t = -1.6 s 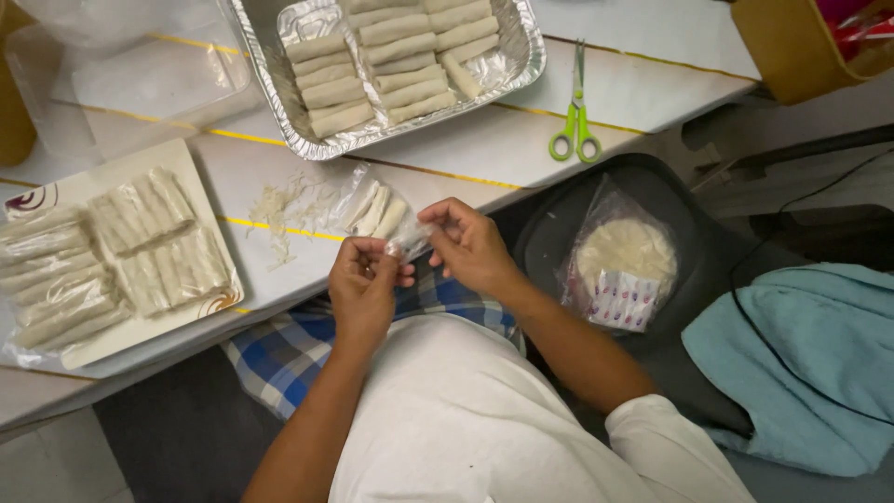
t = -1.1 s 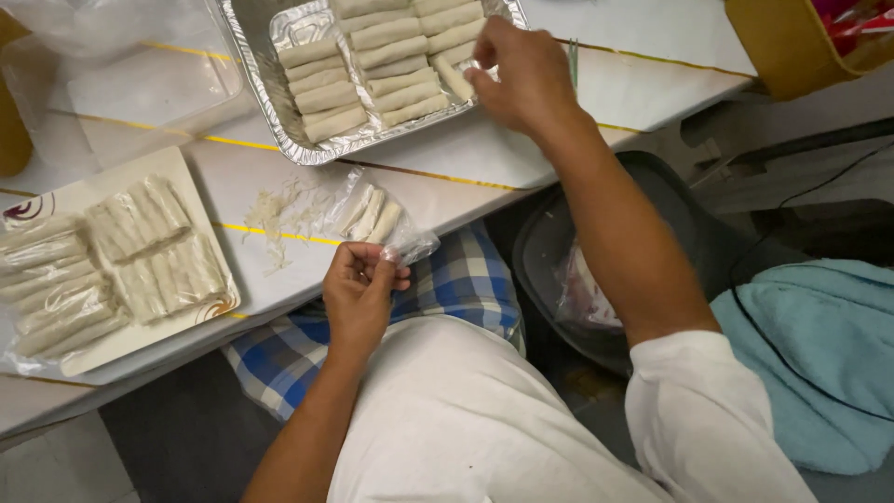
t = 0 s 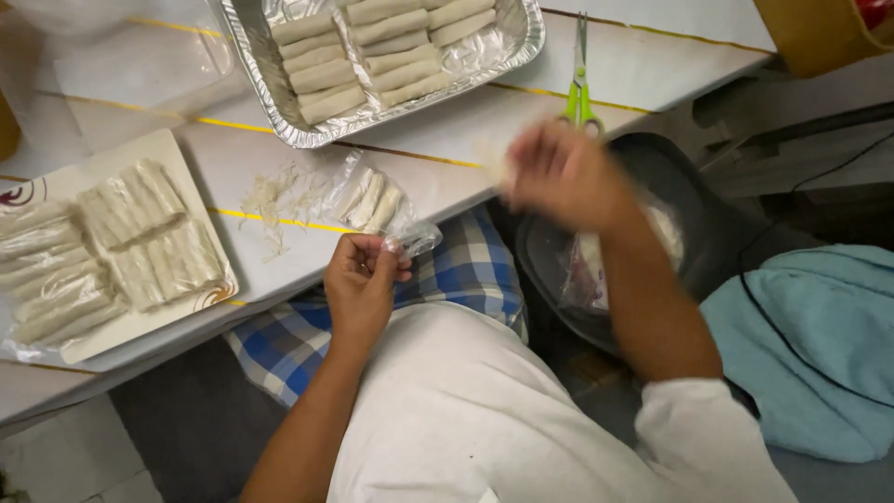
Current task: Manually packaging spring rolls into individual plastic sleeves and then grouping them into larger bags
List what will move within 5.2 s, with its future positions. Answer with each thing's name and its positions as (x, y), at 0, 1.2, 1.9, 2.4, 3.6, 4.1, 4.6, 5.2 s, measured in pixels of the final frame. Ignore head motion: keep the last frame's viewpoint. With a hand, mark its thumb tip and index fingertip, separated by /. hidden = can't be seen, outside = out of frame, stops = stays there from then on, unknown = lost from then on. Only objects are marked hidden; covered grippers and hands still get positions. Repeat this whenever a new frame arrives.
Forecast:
clear plastic sleeve of spring rolls: (377, 207) (378, 206) (379, 208) (378, 209) (385, 213) (386, 215) (386, 220) (387, 222)
spring roll: (496, 161) (427, 244) (414, 223) (414, 235) (402, 229) (406, 232) (403, 232) (399, 236)
left hand: (392, 246)/(387, 248) (414, 254)/(408, 252) (423, 253)/(418, 247) (415, 256)/(410, 247) (424, 272)/(432, 265) (430, 279)/(429, 273) (436, 292)/(440, 285) (441, 297)/(443, 292)
right hand: (505, 190)/(509, 160) (443, 260)/(446, 240) (425, 235)/(438, 224) (426, 261)/(430, 232) (402, 251)/(417, 218) (411, 258)/(420, 224) (397, 256)/(422, 220) (406, 254)/(425, 219)

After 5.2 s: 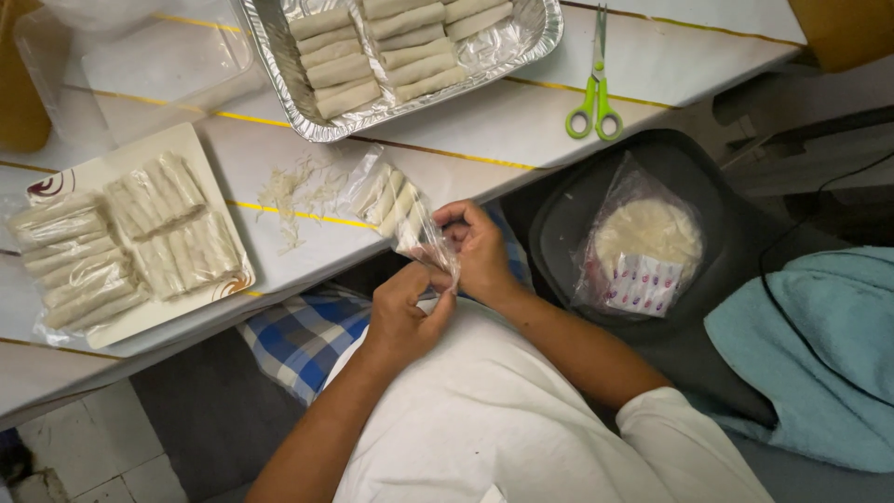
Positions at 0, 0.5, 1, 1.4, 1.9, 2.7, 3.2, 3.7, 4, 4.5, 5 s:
clear plastic sleeve of spring rolls: (400, 214) (401, 219) (405, 214) (418, 203) (425, 200) (403, 197) (406, 192) (406, 192) (406, 195) (387, 255) (359, 268)
spring roll: (411, 228) (410, 234) (410, 225) (423, 213) (428, 209) (415, 197) (418, 188) (417, 190) (419, 194) (403, 244) (366, 267)
left hand: (452, 289)/(454, 284) (453, 290)/(453, 287) (459, 286)/(458, 281) (397, 214)/(361, 187) (420, 220)/(376, 169) (405, 216)/(383, 186) (406, 203)/(384, 186) (410, 209)/(390, 192) (410, 214)/(388, 198) (367, 235)/(367, 239) (355, 264)/(366, 251)
right hand: (418, 246)/(438, 212) (415, 252)/(436, 213) (429, 228)/(445, 203) (441, 196)/(452, 185) (441, 180)/(448, 174) (417, 175)/(424, 169) (441, 175)/(449, 160) (464, 157)/(449, 166) (439, 194)/(440, 189) (402, 190)/(411, 223) (342, 215)/(335, 223)

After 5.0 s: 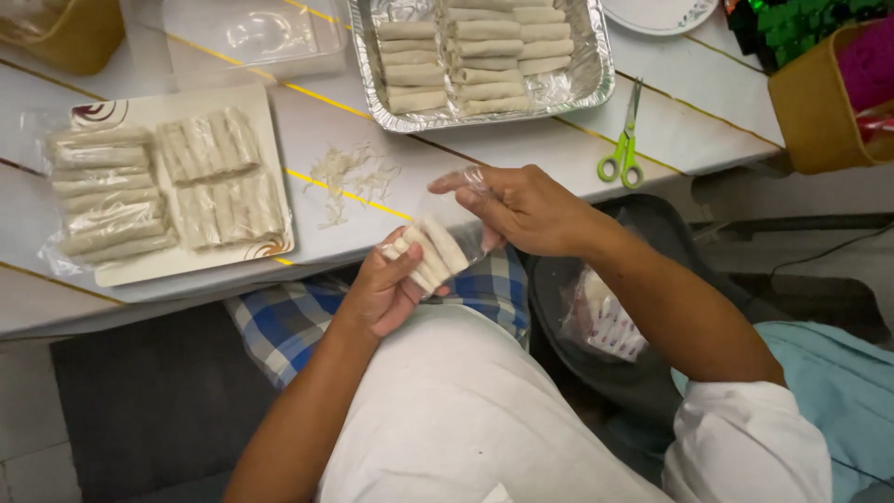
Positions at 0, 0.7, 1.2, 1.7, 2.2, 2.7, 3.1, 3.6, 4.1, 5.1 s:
clear plastic sleeve of spring rolls: (437, 245) (408, 263) (406, 266) (408, 267) (418, 258) (417, 259) (416, 250) (416, 237) (428, 213) (463, 192)
spring roll: (444, 245) (438, 255) (433, 256) (430, 255) (436, 251) (434, 250) (431, 243) (426, 233) (432, 211) (457, 196)
left hand: (421, 244)/(430, 235) (391, 260)/(415, 231) (375, 266)/(411, 223) (317, 244)/(416, 223) (392, 282)/(404, 221) (326, 242)/(411, 224) (314, 235)/(400, 215) (318, 228)/(387, 205) (402, 225)/(385, 198) (370, 84)/(372, 77)
right hand: (462, 186)/(439, 196) (431, 239)/(455, 257) (436, 231)/(443, 240) (426, 258)/(420, 245) (454, 283)/(446, 247) (449, 275)/(445, 222) (448, 265)/(436, 208) (458, 240)/(449, 198) (457, 216)/(450, 181) (512, 178)/(508, 173)

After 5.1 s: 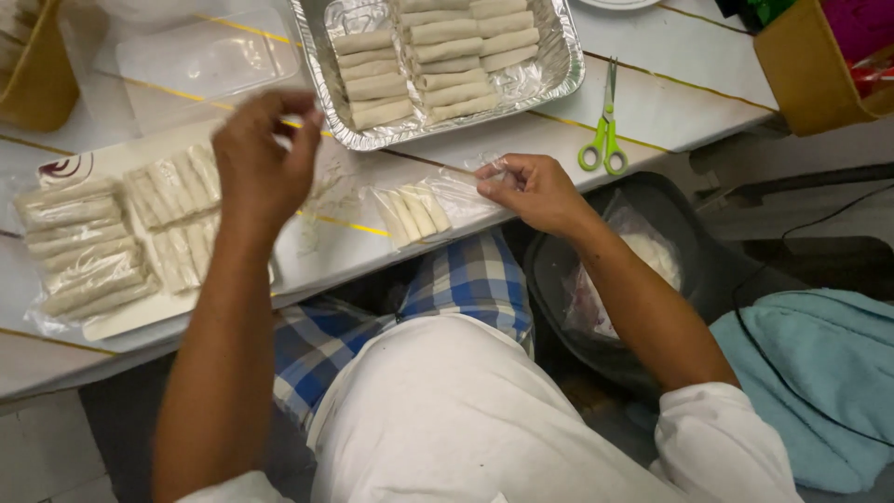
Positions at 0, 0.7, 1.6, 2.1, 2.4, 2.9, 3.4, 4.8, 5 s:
left hand: (315, 113)/(316, 105) (329, 13)/outside (351, 32)/(357, 28) (361, 9)/(346, 19) (352, 9)/(351, 24) outside/(363, 10) outside/(373, 4) (359, 58)/(364, 59) (349, 43)/(357, 47)
right hand: (482, 186)/(477, 180) (482, 184)/(479, 167) (473, 170)/(470, 155) stops

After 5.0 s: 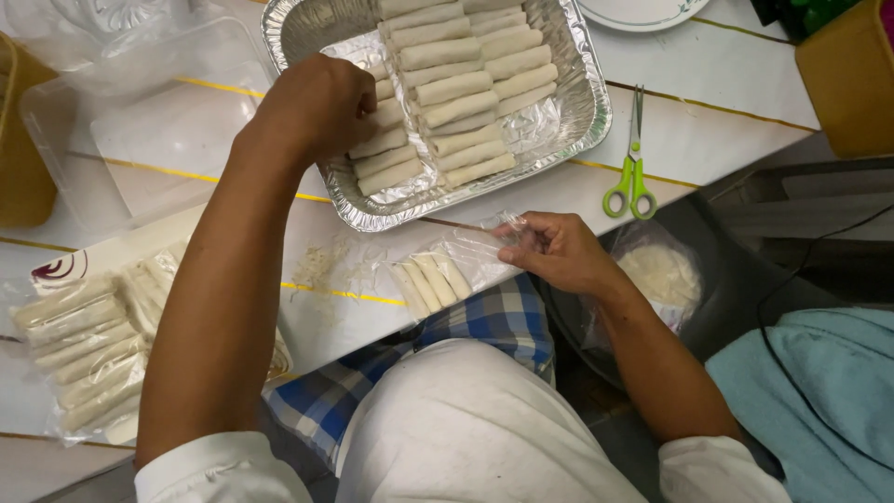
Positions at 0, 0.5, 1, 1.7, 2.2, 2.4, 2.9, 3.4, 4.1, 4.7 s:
clear plastic sleeve of spring rolls: (450, 272) (450, 273) (450, 274) (452, 276) (451, 280) (453, 279) (506, 310) stops
spring roll: (380, 142) (380, 142) (399, 137) (398, 137) (368, 129) (347, 131) (452, 225) (516, 247) (540, 257) (589, 247)
left hand: (351, 124)/(360, 125) (356, 126)/(374, 100) (377, 155)/(421, 135) (381, 149)/(399, 154) (361, 135)/(382, 113) (349, 139)/(354, 107) (446, 208)/(435, 178) (515, 236)/(489, 206) (522, 281)/(482, 229) (543, 285)/(553, 261)
right hand: (502, 254)/(494, 234) (502, 255)/(495, 232) (503, 256)/(494, 236) (505, 258)/(497, 238) (508, 256)/(501, 233) (518, 249)/(515, 229) (548, 249)/(555, 211) (530, 274)/(530, 235) (545, 276)/(539, 251) (598, 258)/(595, 234)

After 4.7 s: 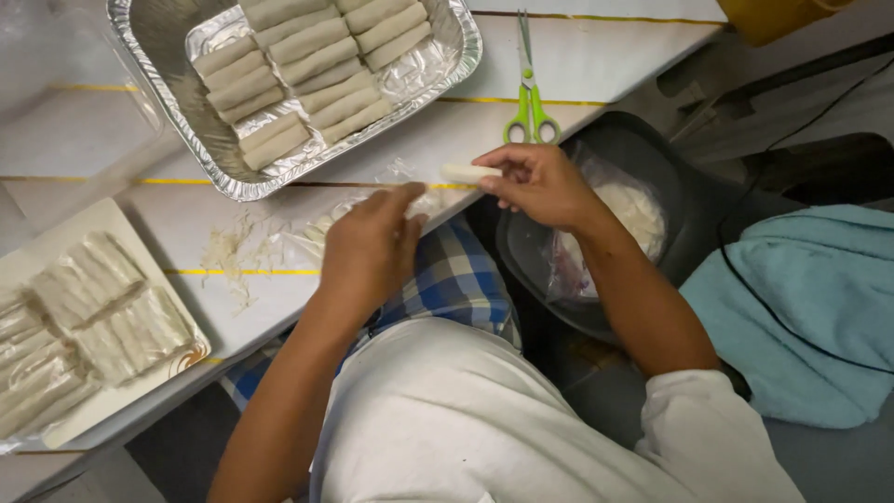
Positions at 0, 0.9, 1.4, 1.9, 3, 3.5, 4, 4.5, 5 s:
clear plastic sleeve of spring rolls: (328, 231) (354, 227) (365, 213) (360, 222) (353, 228) stops
spring roll: (471, 175) (442, 191) (432, 187) (420, 186) (407, 201) (396, 206) (392, 215) stops
left hand: (422, 218)/(423, 190) (428, 241)/(433, 232) (351, 212)/(342, 210) (386, 186)/(407, 165) (386, 179)/(403, 180) (390, 182)/(400, 183) (390, 186)/(399, 187) stops
right hand: (485, 186)/(480, 162) (464, 190)/(451, 180) (452, 191)/(443, 180) (433, 188)/(427, 176) (421, 204)/(410, 195) (411, 217)/(395, 201) (414, 205)/(414, 206) (402, 212)/(406, 209) (412, 219)/(417, 206)

